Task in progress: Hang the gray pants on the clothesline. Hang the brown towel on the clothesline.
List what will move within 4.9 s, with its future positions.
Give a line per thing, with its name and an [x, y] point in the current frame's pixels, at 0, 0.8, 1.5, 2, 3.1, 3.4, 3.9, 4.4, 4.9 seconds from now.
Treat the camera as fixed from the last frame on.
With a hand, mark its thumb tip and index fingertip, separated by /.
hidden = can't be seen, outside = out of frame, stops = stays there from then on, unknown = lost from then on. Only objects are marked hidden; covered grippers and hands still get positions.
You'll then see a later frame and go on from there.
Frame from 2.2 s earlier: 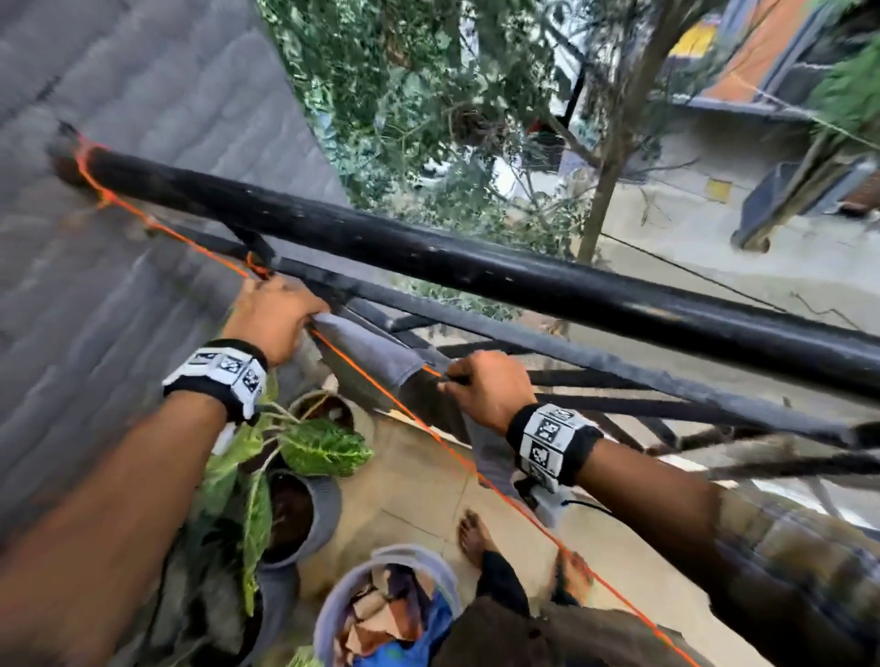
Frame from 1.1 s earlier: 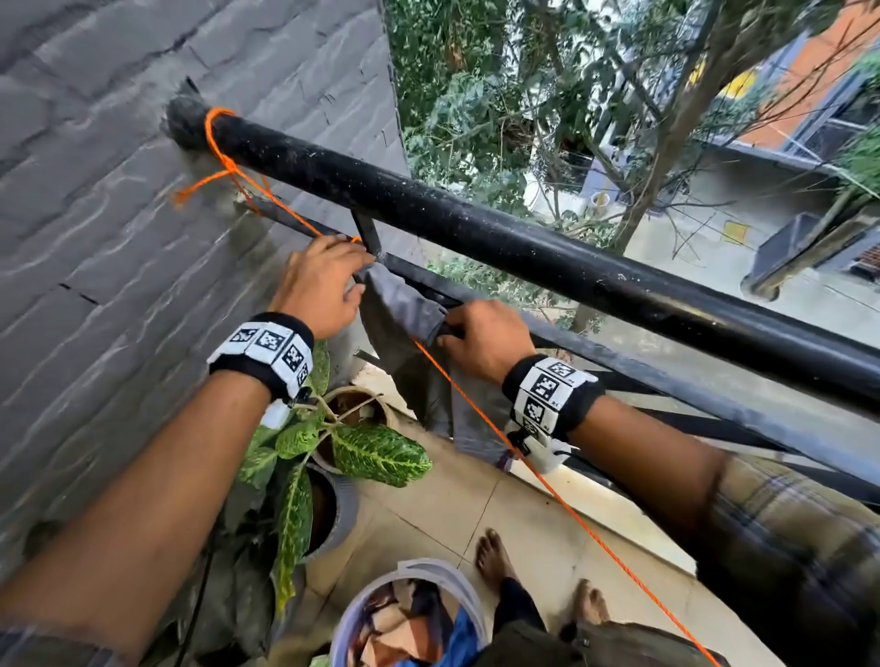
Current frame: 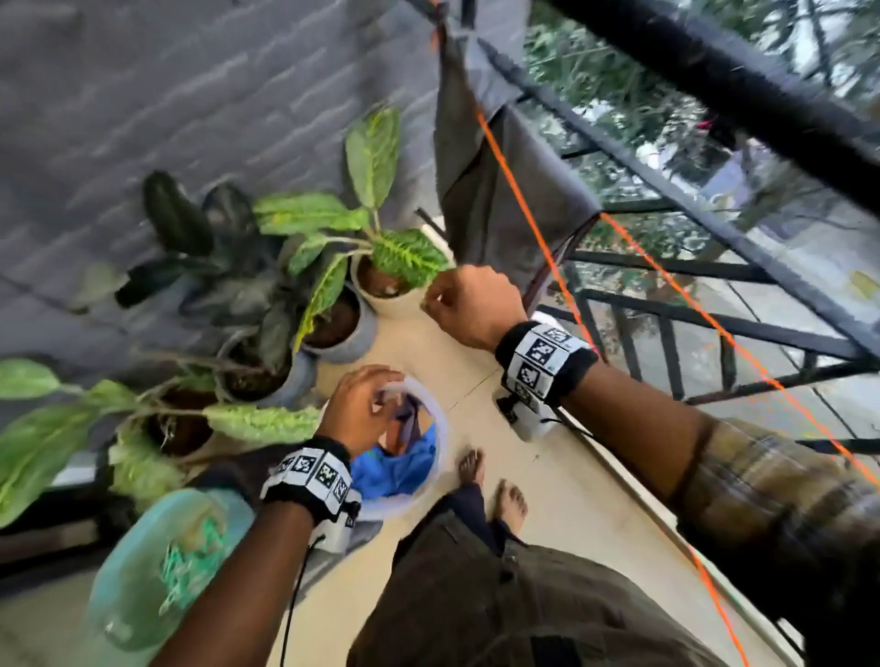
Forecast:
brown, orange and purple patterned towel: [403, 419] [403, 419] [375, 419] [362, 449] [480, 455] [506, 409] [451, 365] [334, 362] [286, 363]
left hand: [396, 406]/[402, 385] [337, 558]/[342, 550] [357, 530]/[353, 509] [331, 548]/[338, 524] [465, 372]/[454, 379] [545, 300]/[530, 299] [407, 273]/[415, 267] [126, 213]/[99, 200] outside
right hand: [426, 305]/[428, 302] [389, 485]/[389, 487] [377, 448]/[383, 449] [388, 478]/[383, 479] [508, 412]/[515, 382] [588, 402]/[590, 379] [561, 387]/[579, 383] [507, 399]/[504, 421] [491, 451]/[499, 441]

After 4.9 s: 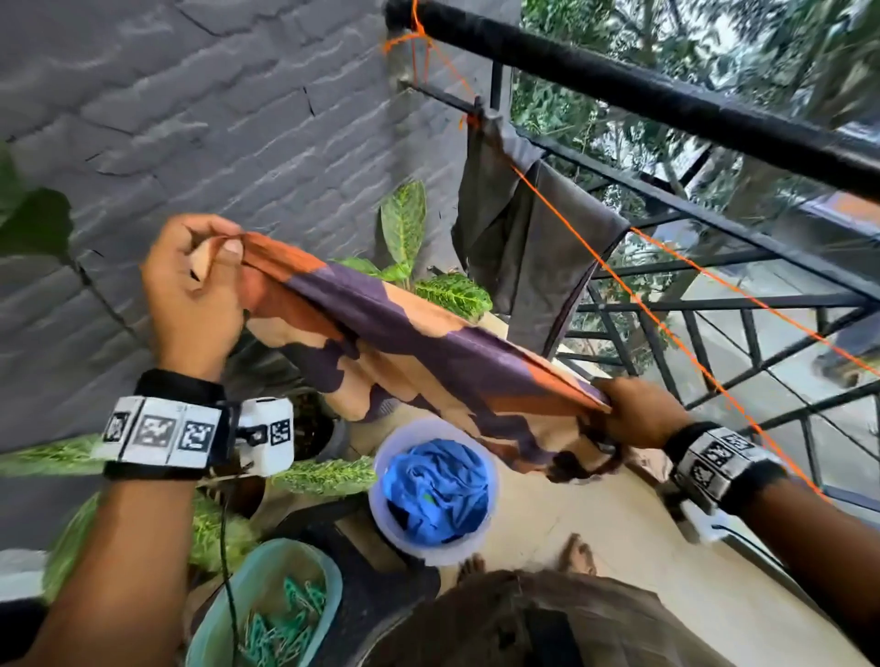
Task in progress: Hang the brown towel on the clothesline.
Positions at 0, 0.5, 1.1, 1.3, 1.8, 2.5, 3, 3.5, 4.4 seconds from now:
brown, orange and purple patterned towel: [419, 360] [413, 391] [476, 384] [477, 338] [617, 216] outside outside [837, 405] [759, 312]
left hand: [223, 243]/[222, 226] [271, 288]/[274, 277] [465, 385]/[451, 297] [485, 404]/[424, 298] [512, 257]/[514, 243] outside outside [842, 342]/[835, 352] [680, 202]/[683, 191]
right hand: [590, 424]/[593, 415] [556, 394]/[553, 400] [479, 329]/[499, 337] [486, 287]/[486, 287] [792, 158]/[805, 121] outside outside [866, 369]/[867, 367] outside

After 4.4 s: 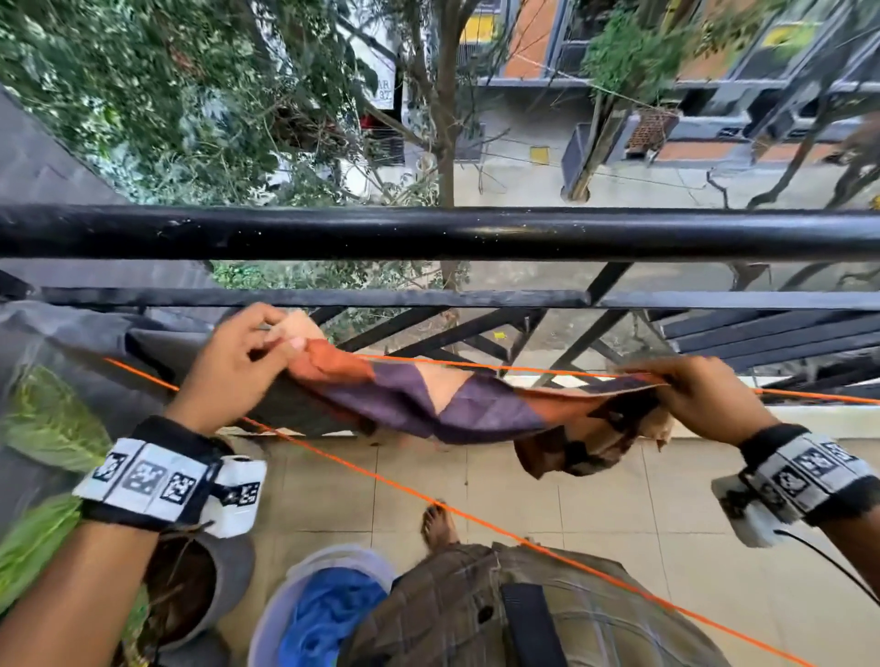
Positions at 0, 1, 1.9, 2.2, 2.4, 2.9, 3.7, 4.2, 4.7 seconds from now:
brown, orange and purple patterned towel: [461, 406] [497, 426] [600, 418] [578, 402] [592, 420] [550, 405] [477, 377] [489, 420] [495, 404]
left hand: [310, 343]/[304, 330] [523, 387]/[492, 366] [428, 452]/[436, 448] [406, 385]/[411, 378] [435, 426]/[422, 397] [326, 347]/[370, 348] [346, 326]/[359, 309] [371, 364]/[351, 334] [384, 403]/[362, 421]
right hand: [657, 388]/[625, 373] [515, 399]/[510, 380] [720, 291]/[689, 288] [747, 328]/[717, 312] [758, 353]/[725, 350] [817, 334]/[779, 328] [596, 361]/[597, 358] [595, 393]/[601, 393] [656, 381]/[657, 388]

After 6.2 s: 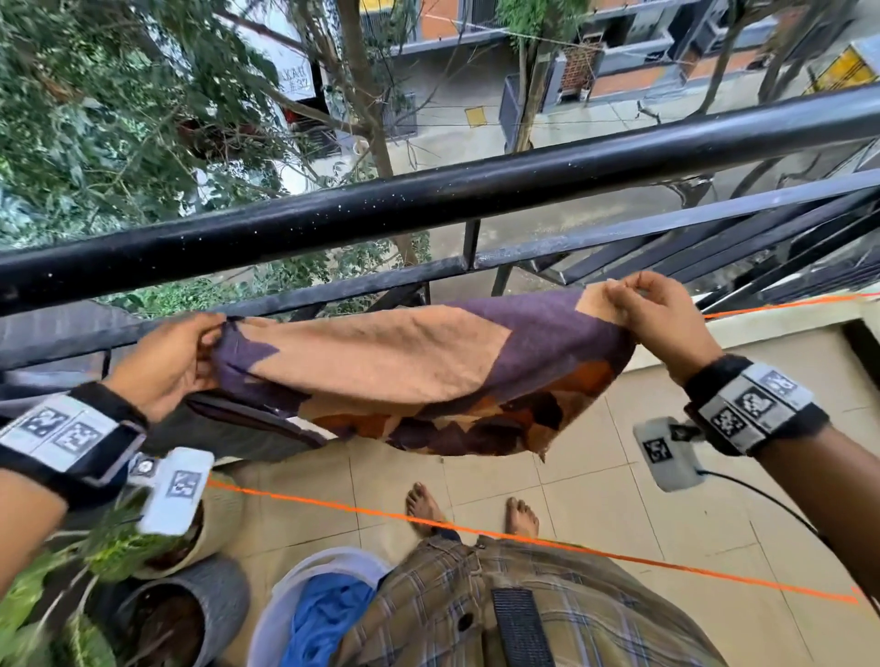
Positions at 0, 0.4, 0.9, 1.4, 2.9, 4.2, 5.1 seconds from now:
brown, orange and purple patterned towel: [426, 374] [436, 385] [433, 378] [436, 391] [420, 381] [406, 387] [383, 391]
left hand: [222, 318]/[219, 342] [292, 363]/[283, 357] [291, 376]/[293, 375] [265, 376]/[253, 384] [280, 386]/[284, 406] [250, 366]/[249, 372] [222, 391]/[228, 388]
right hand: [607, 281]/[613, 300] [581, 320]/[592, 309] [588, 341]/[580, 337] [601, 316]/[607, 322] [591, 357]/[594, 367] [562, 327]/[568, 325] [538, 348]/[529, 344]

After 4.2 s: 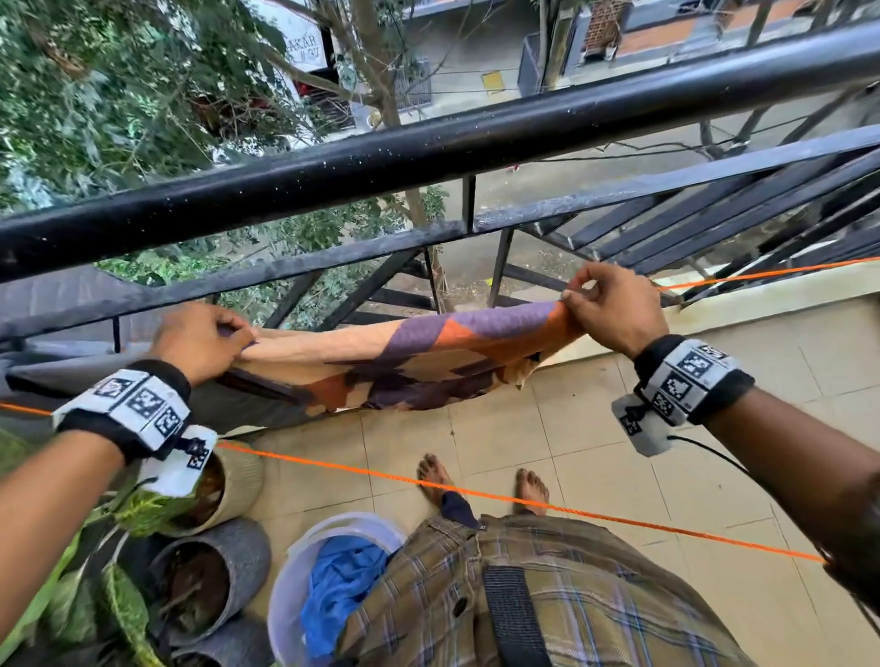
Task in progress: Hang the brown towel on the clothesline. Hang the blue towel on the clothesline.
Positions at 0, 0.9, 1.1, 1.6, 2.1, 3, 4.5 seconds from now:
brown, orange and purple patterned towel: [413, 358] [389, 362] [381, 363] [387, 356] [376, 368] stops
blue towel: [340, 587] [340, 587] [340, 587] [340, 587] [340, 587] [340, 587] [345, 632]
left hand: [252, 334]/[251, 340] [226, 359]/[232, 356] [213, 358]/[225, 353] [234, 349]/[230, 350] [258, 572]/[247, 552] outside outside
right hand: [566, 293]/[573, 291] [541, 315]/[533, 312] [529, 317]/[518, 316] [513, 307]/[506, 291] [341, 386]/[331, 386] outside [359, 644]/[362, 647]

